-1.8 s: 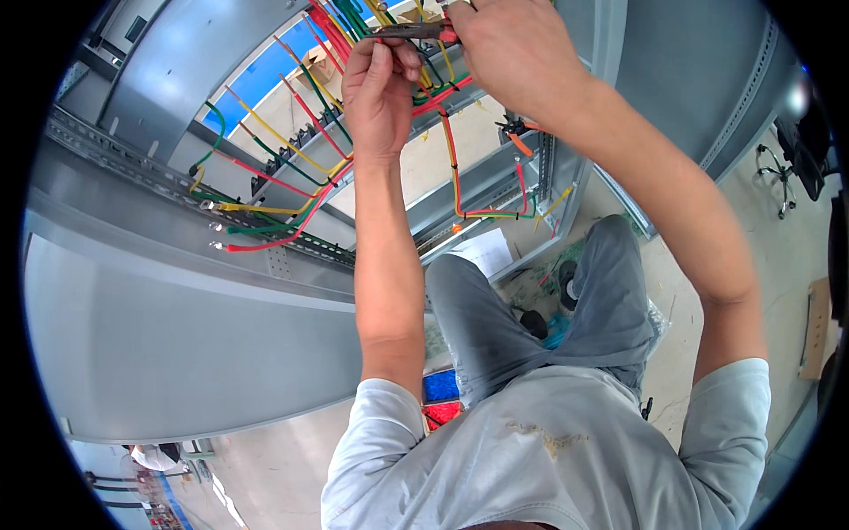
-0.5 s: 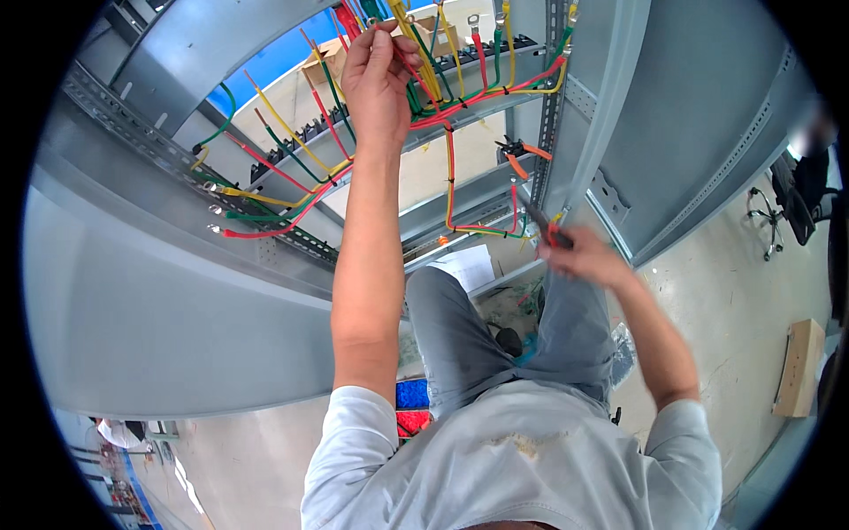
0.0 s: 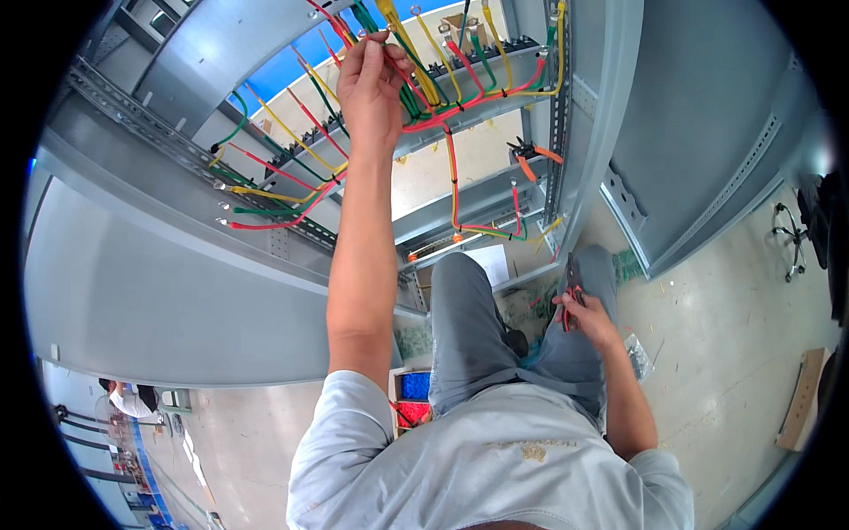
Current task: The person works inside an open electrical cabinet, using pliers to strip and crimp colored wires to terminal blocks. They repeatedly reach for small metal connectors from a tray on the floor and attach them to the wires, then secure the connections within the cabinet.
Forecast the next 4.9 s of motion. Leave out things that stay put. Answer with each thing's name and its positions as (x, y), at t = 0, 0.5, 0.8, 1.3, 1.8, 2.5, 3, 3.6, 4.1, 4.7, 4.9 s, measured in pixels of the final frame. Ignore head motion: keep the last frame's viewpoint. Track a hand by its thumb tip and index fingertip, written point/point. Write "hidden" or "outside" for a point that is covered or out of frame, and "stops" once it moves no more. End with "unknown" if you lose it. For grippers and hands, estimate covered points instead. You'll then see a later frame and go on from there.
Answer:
red and black needle-nose pliers: (572, 290) (546, 285) (519, 258) (393, 110) (394, 98) (388, 100) (435, 87) (431, 88) (413, 101) (396, 110) (394, 115)
thin red wire with looped end: (406, 77) (387, 71) (387, 71) (387, 71) (387, 71) (387, 71) hidden hidden hidden hidden hidden
left hand: (370, 44)/(384, 36) (371, 56)/(356, 44) (379, 48)/(366, 36) (371, 66)/(387, 55) (371, 68)/(389, 50) (377, 77)/(395, 54) (403, 70)/(409, 47) (391, 71)/(400, 45) (389, 75)/(391, 50) (382, 77)/(386, 54) (380, 83)/(387, 62)
right hand: (565, 296)/(557, 306) (541, 300)/(535, 302) (512, 275)/(506, 271) (396, 130)/(389, 152) (394, 109)/(383, 134) (394, 108)/(381, 136) (420, 111)/(442, 114) (431, 107)/(454, 102) (406, 134)/(426, 127) (382, 133)/(399, 154) (379, 135)/(401, 161)

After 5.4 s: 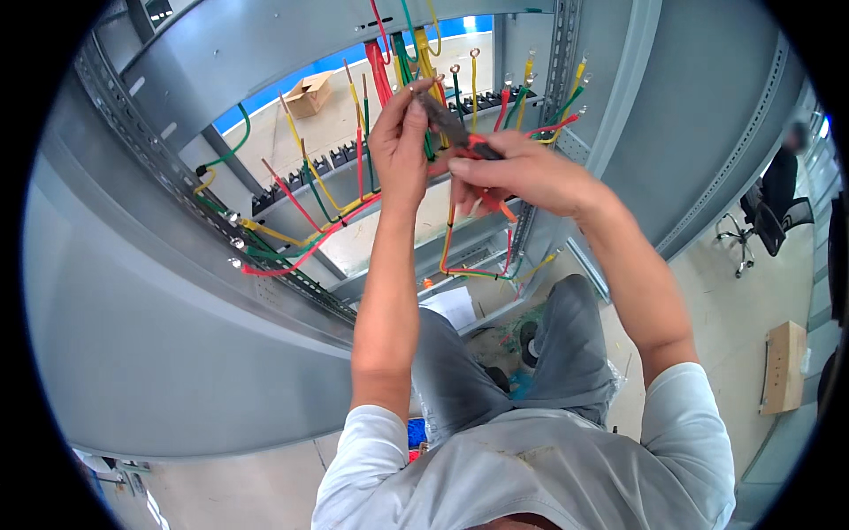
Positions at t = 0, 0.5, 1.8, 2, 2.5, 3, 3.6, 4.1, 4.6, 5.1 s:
red and black needle-nose pliers: (466, 140) (473, 104) (439, 144) (418, 173) (436, 147) (453, 122) (449, 123) (444, 125) (553, 311) (587, 322)
left hand: (417, 103)/(424, 81) (424, 94)/(432, 74) (397, 116)/(401, 87) (386, 131)/(392, 98) (395, 113)/(407, 93) (402, 100)/(413, 82) (403, 102)/(410, 84) (393, 95)/(405, 79) (383, 84)/(397, 73) (384, 84)/(389, 69)
right hand: (455, 156)/(460, 177) (509, 122)/(515, 107) (430, 184)/(464, 197) (408, 194)/(429, 221) (432, 157)/(423, 190) (458, 142)/(482, 152) (432, 152)/(461, 165) (434, 157)/(457, 174) (545, 322)/(543, 332) (581, 334)/(571, 329)

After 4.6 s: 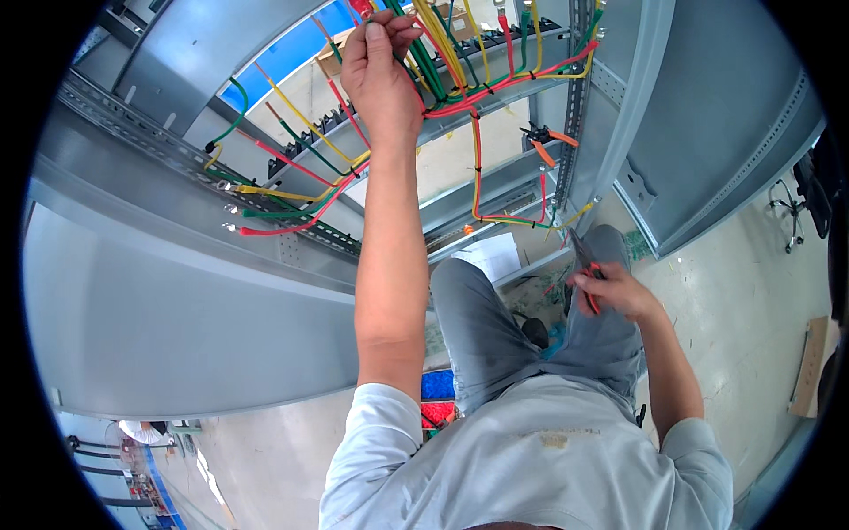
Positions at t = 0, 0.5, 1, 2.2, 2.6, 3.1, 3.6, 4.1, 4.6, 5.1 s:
red and black needle-nose pliers: (589, 268) (628, 283) (617, 289) (440, 66) (453, 69) (473, 72) (479, 64) (471, 72) (453, 89) (452, 92)
thin green wire with stripped end: hidden hidden (398, 61) (410, 65) (414, 65) (414, 48) (416, 52) (413, 61) (415, 83) (417, 82)
left hand: (372, 28)/(388, 14) (375, 28)/(381, 12) (379, 47)/(371, 21) (398, 38)/(405, 21) (407, 41)/(413, 21) (433, 48)/(428, 26) (425, 51)/(425, 26) (422, 50)/(426, 30) (408, 55)/(415, 33) (406, 62)/(415, 42)
right hand: (579, 279)/(577, 290) (621, 295)/(612, 288) (612, 295)/(603, 293) (440, 81)/(425, 112) (454, 75)/(441, 110) (464, 91)/(482, 108) (482, 82)/(501, 75) (472, 93)/(492, 90) (437, 124)/(465, 135) (438, 118)/(459, 136)

